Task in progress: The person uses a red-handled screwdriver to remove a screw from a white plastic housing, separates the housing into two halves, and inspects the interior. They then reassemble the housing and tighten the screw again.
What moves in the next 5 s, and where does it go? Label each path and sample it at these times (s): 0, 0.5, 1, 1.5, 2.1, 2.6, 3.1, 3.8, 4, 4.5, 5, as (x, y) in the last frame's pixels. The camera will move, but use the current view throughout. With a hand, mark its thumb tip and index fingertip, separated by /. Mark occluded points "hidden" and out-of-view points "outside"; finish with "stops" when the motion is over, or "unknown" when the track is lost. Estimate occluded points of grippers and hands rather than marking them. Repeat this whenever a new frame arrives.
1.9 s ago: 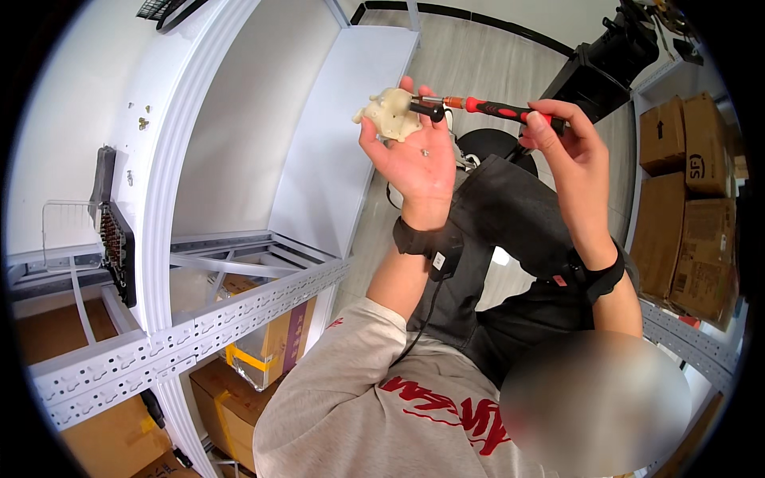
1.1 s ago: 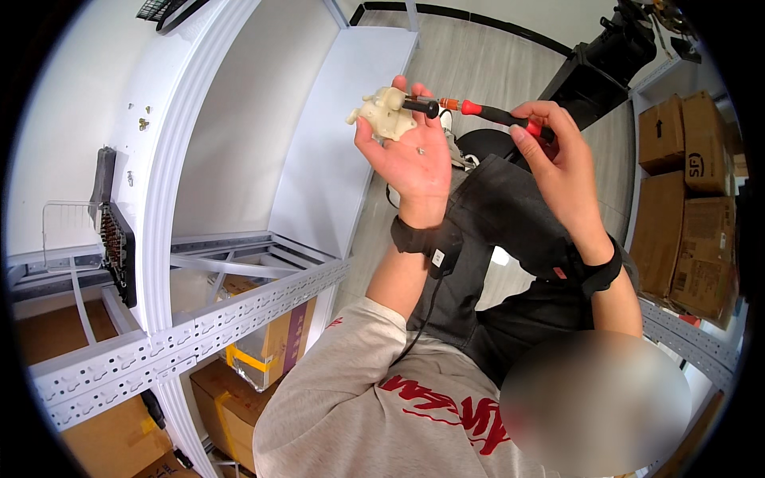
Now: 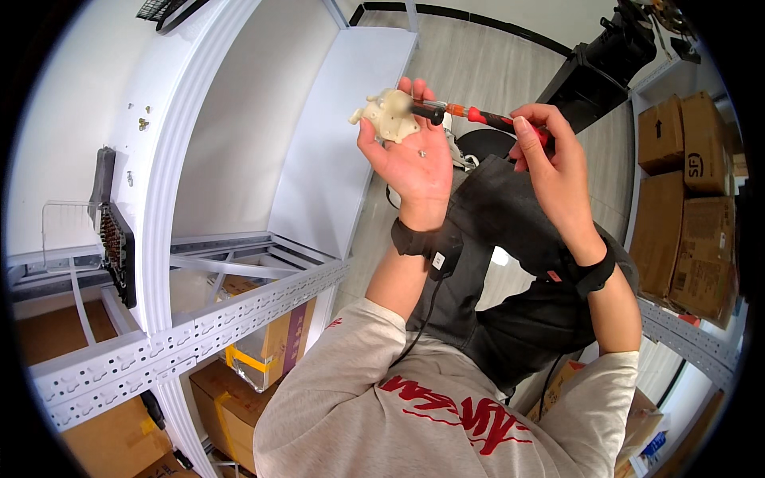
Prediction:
red and black screwdriver: (490, 119) (491, 122) (478, 139) (477, 143) (491, 137) (539, 123) (528, 136) (335, 150) (313, 137) (326, 124) (352, 99)
white plastic gear housing body: (381, 116) (371, 114) (360, 111) (351, 111) (353, 113) (426, 112) (416, 109) (273, 110) (261, 111) (283, 106) (291, 102)
white housing cover with black knob and gear: (399, 110) (387, 108) (375, 104) (367, 106) (368, 107) (447, 109) (436, 104) (287, 98) (272, 100) (294, 95) (303, 91)
small silver screws: (422, 154) (410, 150) (401, 144) hidden hidden hidden (451, 157) hidden hidden hidden hidden
left hand: (360, 118)/(391, 86) (347, 116)/(380, 84) (330, 116)/(376, 81) (324, 116)/(368, 91) (327, 115)/(366, 93) (396, 107)/(450, 97) (383, 102)/(439, 79) (246, 120)/(298, 73) (234, 122)/(279, 79) (254, 111)/(295, 80) (262, 107)/(304, 76)
right hand: (513, 129)/(515, 119) (519, 137)/(522, 125) (512, 145)/(513, 132) (510, 150)/(511, 137) (523, 136)/(531, 119) (519, 127)/(525, 105) (498, 131)/(495, 115) (338, 144)/(299, 140) (313, 141)/(295, 132) (315, 137)/(317, 123) (322, 125)/(336, 122)

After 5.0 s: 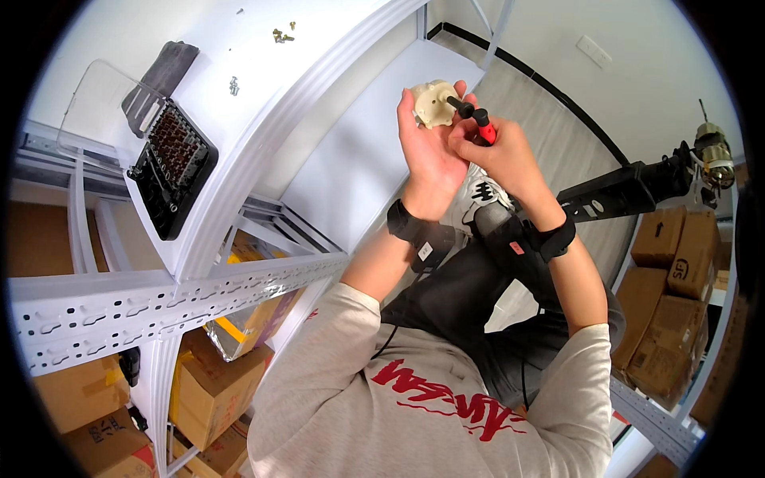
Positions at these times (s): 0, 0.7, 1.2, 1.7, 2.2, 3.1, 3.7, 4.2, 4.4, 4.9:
red and black screwdriver: (486, 130) (478, 8) outside outside (572, 12) (668, 291) (543, 316) (499, 336) (490, 340) (492, 342)
white plastic gear housing body: (430, 104) (391, 113) (387, 116) (403, 121) (435, 111) (563, 178) (565, 208) (566, 233) (563, 242) (566, 253)
white housing cover with black knob and gear: (446, 100) (408, 119) (406, 125) (420, 130) (452, 116) (579, 186) (576, 217) (576, 239) (571, 250) (571, 261)
left hand: (403, 94)/(449, 88) (365, 110)/(404, 101) (354, 113)/(403, 102) (373, 116)/(418, 106) (422, 109)/(446, 99) (561, 162)/(571, 156) (568, 196)/(578, 194) (568, 223)/(576, 218) (565, 241)/(571, 230) (565, 258)/(574, 240)
right hand: (456, 139)/(460, 140) (434, 19)/(441, 18) outside outside outside (670, 286)/(662, 280) (551, 316)/(553, 310) (505, 352)/(512, 338) (500, 355)/(509, 342) (521, 338)/(539, 327)

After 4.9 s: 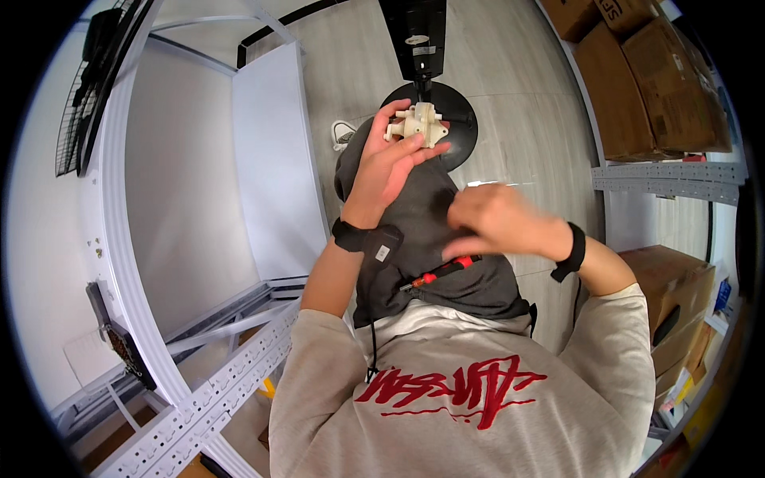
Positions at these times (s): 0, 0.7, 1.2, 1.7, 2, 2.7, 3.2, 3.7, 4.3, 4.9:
white plastic gear housing body: (417, 125) (431, 125) (426, 116) (429, 116) (428, 117) (427, 118) (428, 118) stops
white housing cover with black knob and gear: (434, 125) (451, 124) (447, 117) (449, 118) (451, 119) (451, 119) (455, 118) (459, 115) (470, 114) (470, 122)
left hand: (418, 133)/(415, 103) (430, 123)/(434, 105) (422, 109)/(426, 96) (420, 110)/(427, 98) (418, 111)/(427, 98) (415, 110)/(427, 97) (418, 111)/(429, 97) (421, 112)/(428, 97) (420, 111)/(427, 96) (406, 108)/(426, 97)
right hand: (458, 250)/(469, 221) (459, 135)/(461, 112) (444, 137)/(443, 89) (445, 141)/(447, 92) (453, 139)/(450, 91) (453, 139)/(451, 95) (454, 139)/(452, 93) (457, 139)/(455, 91) (469, 140)/(467, 93) (470, 149)/(467, 101)

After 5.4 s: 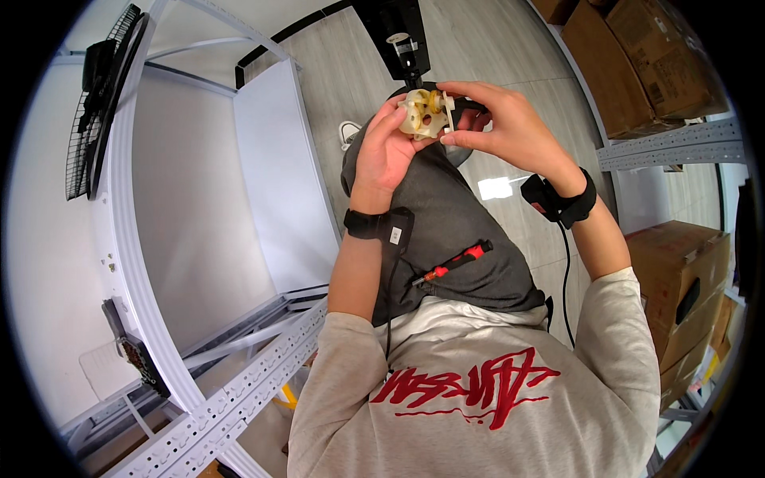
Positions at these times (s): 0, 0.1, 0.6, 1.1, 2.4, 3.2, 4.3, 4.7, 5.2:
white housing cover with black knob and gear: (449, 109) (448, 110) (451, 110) (452, 106) (475, 100) stops
left hand: (396, 106)/(413, 94) (396, 107)/(413, 95) (401, 110)/(412, 95) (401, 109)/(412, 94) (388, 102)/(419, 95) (381, 102)/(422, 96) (415, 120)/(412, 103) (388, 108)/(400, 106) (387, 108)/(403, 111)
right hand: (451, 139)/(444, 89) (450, 140)/(443, 90) (452, 139)/(446, 89) (455, 139)/(446, 87) (471, 129)/(473, 83) stops

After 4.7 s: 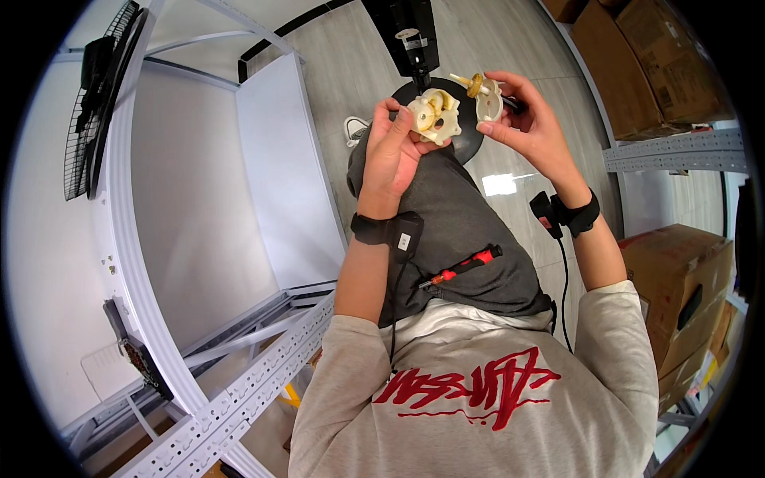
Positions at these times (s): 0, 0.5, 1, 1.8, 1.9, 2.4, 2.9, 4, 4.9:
white plastic gear housing body: (434, 116) (432, 116) (431, 115) (431, 115) (432, 116) (438, 132) (445, 146) stops
white housing cover with black knob and gear: (489, 98) (489, 97) (488, 98) (485, 99) (484, 99) (474, 89) (455, 89) (452, 94) (455, 95)
left hand: (396, 107)/(408, 104) (395, 106)/(411, 109) (391, 104)/(411, 99) (392, 109)/(418, 96) (397, 110)/(419, 95) (412, 122)/(435, 100) (420, 130)/(448, 101) stops
right hand: (484, 128)/(486, 78) (483, 128)/(488, 78) (482, 130)/(487, 79) (480, 132)/(483, 78) (479, 132)/(483, 77) (470, 116)/(474, 69) (457, 114)/(450, 70) (476, 97)/(462, 90) (478, 97)/(460, 104)

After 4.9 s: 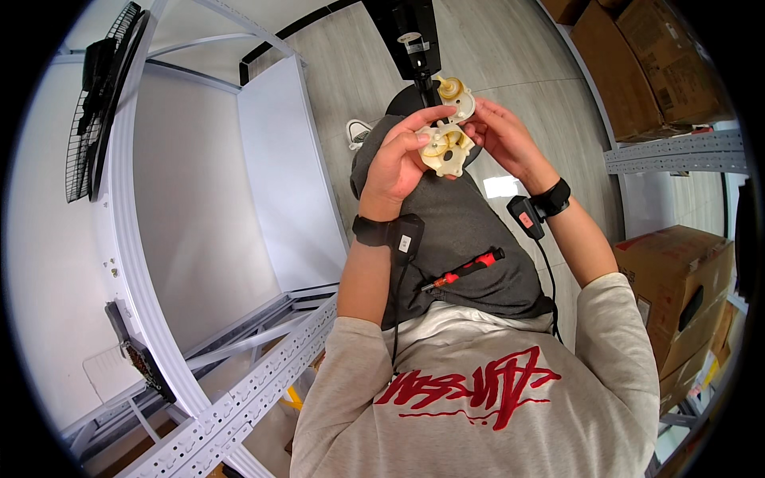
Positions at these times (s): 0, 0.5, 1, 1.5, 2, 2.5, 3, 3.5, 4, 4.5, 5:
white plastic gear housing body: (446, 149) (444, 148) (442, 145) (440, 136) (446, 132) (447, 131) (449, 131) (460, 132) (463, 135) (468, 131) (462, 136)
white housing cover with black knob and gear: (457, 99) (454, 99) (449, 96) (439, 89) stops
left hand: (422, 135)/(452, 109) (420, 134)/(450, 109) (413, 130)/(443, 105) (413, 124)/(437, 100) (425, 125)/(437, 96) (422, 122)/(438, 96) (414, 114)/(434, 95) (425, 130)/(434, 97) (428, 132)/(431, 97) (439, 136)/(437, 98) (433, 141)/(431, 95)
right hand: (479, 100)/(462, 108) (482, 102)/(461, 101) (478, 102)/(458, 102) (478, 116)/(475, 114) (447, 166)/(459, 110) (447, 157)/(459, 111) (450, 158)/(462, 110) (464, 157)/(474, 109) (469, 159)/(477, 111) (468, 156)/(483, 110) (466, 162)/(477, 114)

